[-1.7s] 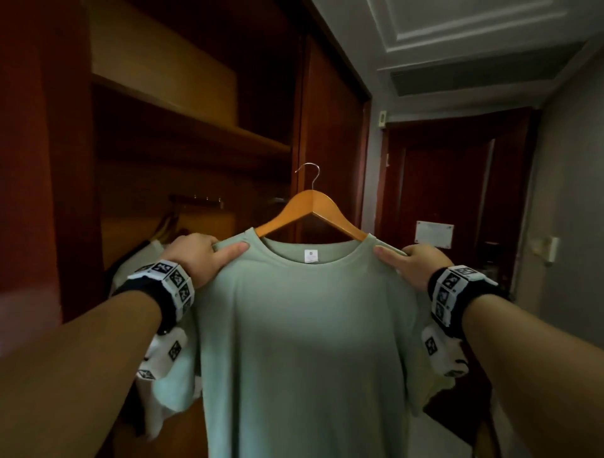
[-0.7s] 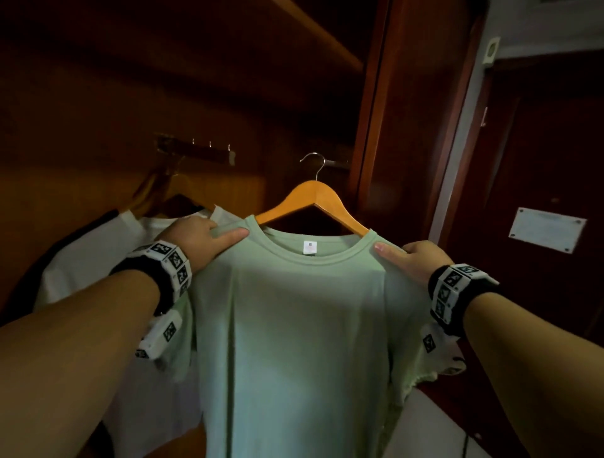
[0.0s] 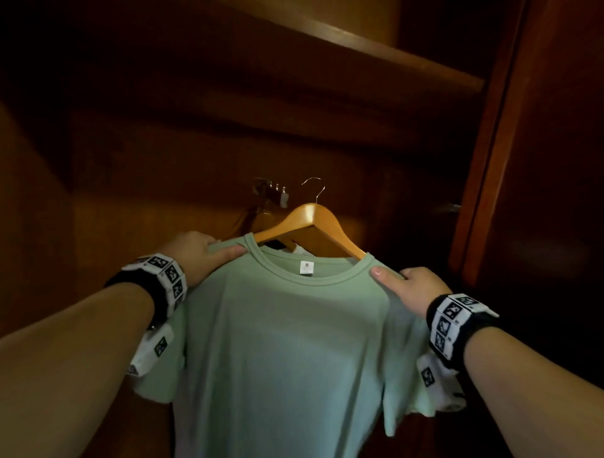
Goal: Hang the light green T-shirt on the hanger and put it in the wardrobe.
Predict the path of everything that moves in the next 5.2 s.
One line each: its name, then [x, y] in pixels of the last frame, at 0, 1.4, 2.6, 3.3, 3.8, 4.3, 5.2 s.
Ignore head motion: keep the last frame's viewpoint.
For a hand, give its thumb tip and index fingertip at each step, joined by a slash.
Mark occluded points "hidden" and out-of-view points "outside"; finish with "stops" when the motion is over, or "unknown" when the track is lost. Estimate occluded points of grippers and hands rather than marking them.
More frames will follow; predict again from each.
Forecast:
light green T-shirt: [288, 354] [254, 328] [256, 331] [255, 332] [254, 338] [253, 330] [255, 328]
wooden hanger: [311, 217] [268, 215] [272, 215] [273, 212] [269, 218] stops
left hand: [246, 247]/[218, 267] [215, 253]/[188, 267] [217, 255]/[193, 264] [231, 241]/[215, 232] [226, 245]/[210, 237] [228, 250]/[216, 236] [223, 248]/[212, 231]
right hand: [373, 269]/[391, 294] [313, 252]/[320, 259] [312, 252]/[319, 262] [290, 246]/[298, 235] [291, 248]/[297, 241] [297, 248]/[296, 246] [296, 247]/[295, 240]

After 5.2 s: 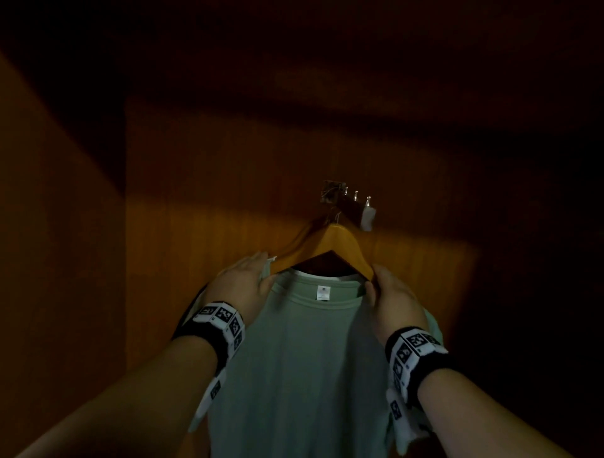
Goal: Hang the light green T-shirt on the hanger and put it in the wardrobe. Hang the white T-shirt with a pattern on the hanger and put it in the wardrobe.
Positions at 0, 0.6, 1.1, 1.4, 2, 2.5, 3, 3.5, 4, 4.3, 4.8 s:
light green T-shirt: [307, 373] [311, 385] [303, 385] [299, 387] [302, 407] [302, 407] [302, 407] [302, 407] hidden hidden hidden
left hand: [273, 272]/[263, 248] [255, 277]/[251, 266] [240, 287]/[237, 281] [238, 286]/[235, 276] [247, 297]/[224, 255] outside/[73, 358] unknown
right hand: [369, 281]/[368, 269] [394, 297]/[403, 282] [392, 311]/[399, 287] [382, 318]/[396, 286] [392, 329]/[407, 285] [396, 443]/[407, 338] unknown

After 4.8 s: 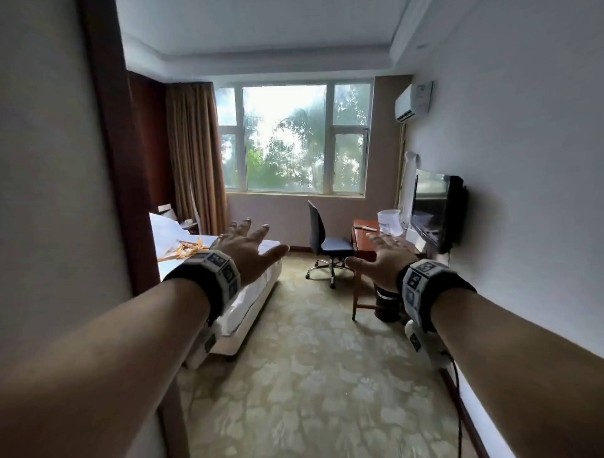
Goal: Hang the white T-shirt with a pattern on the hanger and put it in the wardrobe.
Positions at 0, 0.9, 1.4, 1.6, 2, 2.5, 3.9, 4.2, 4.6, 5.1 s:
left hand: [286, 245]/[266, 223] [282, 209]/[271, 200] [254, 202]/[241, 197] [240, 206]/[230, 203] [238, 201]/[227, 200] [229, 202]/[218, 202] [210, 257]/[209, 259] [215, 263]/[212, 266] [219, 269]/[210, 275] [217, 270]/[217, 272]
right hand: [345, 257]/[371, 231] [317, 212]/[331, 201] [282, 199]/[290, 191] [269, 207]/[274, 200] [260, 204]/[265, 198] [249, 206]/[253, 202] [221, 250]/[217, 251] [216, 258]/[217, 260] [216, 267]/[219, 268] [218, 268]/[222, 269]

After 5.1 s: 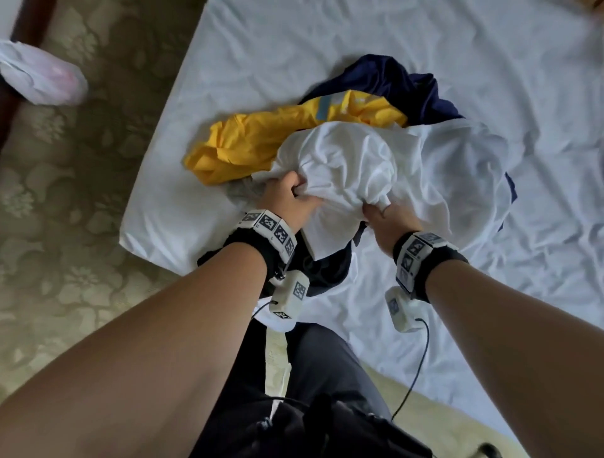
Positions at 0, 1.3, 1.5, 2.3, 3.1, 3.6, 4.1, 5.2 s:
white T-shirt with a pattern: [382, 179] hidden hidden outside outside outside outside outside

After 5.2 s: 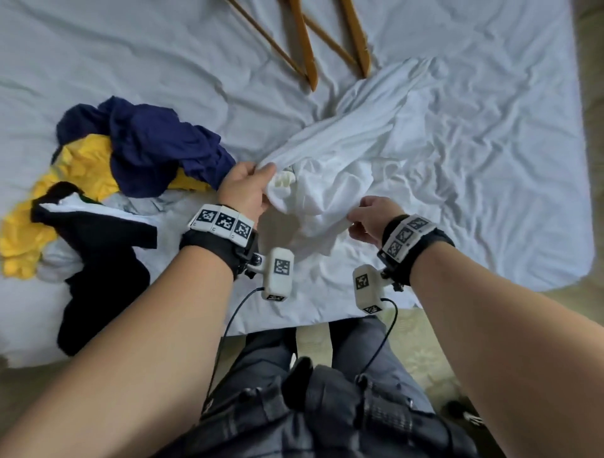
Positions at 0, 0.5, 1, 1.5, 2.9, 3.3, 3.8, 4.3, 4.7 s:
white T-shirt with a pattern: [344, 165] [297, 178] [293, 212] [454, 295] [190, 308] [223, 248] [254, 283] [274, 348] [265, 451]
left hand: [275, 166]/[269, 168] [289, 224]/[288, 201] [243, 204]/[245, 207] [377, 284]/[389, 281] [36, 162]/[92, 152] [148, 101]/[144, 107] [241, 188]/[236, 184] [287, 283]/[274, 276] [108, 449]/[56, 434]
right hand: [348, 218]/[350, 218] [292, 228]/[290, 208] [331, 193]/[327, 156] [530, 284]/[503, 224] [184, 40]/[225, 87] [264, 222]/[259, 127] [271, 263]/[274, 254] [295, 342]/[296, 325] [340, 436]/[358, 454]

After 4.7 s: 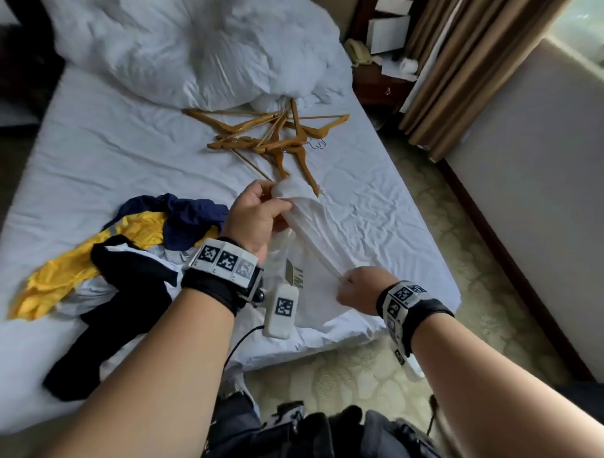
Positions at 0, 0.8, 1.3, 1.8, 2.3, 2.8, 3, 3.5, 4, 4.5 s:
white T-shirt with a pattern: [316, 260] [360, 229] [292, 172] [266, 195] [296, 198] [366, 205] [366, 202] [320, 185] [290, 170] [280, 191]
left hand: [292, 207]/[287, 195] [318, 103]/[295, 103] [239, 38]/[218, 53] [240, 156]/[233, 151] [261, 134]/[252, 137] [341, 138]/[330, 138] [317, 142]/[313, 136] [273, 130]/[265, 134] [235, 112]/[231, 119] [238, 154]/[236, 156]
right hand: [340, 294]/[349, 297] [443, 169]/[454, 182] [351, 109]/[382, 112] [318, 148]/[345, 170] [362, 165]/[359, 164] [417, 148]/[412, 152] [405, 140]/[403, 147] [353, 128]/[357, 137] [312, 103]/[323, 116] [290, 148]/[296, 154]

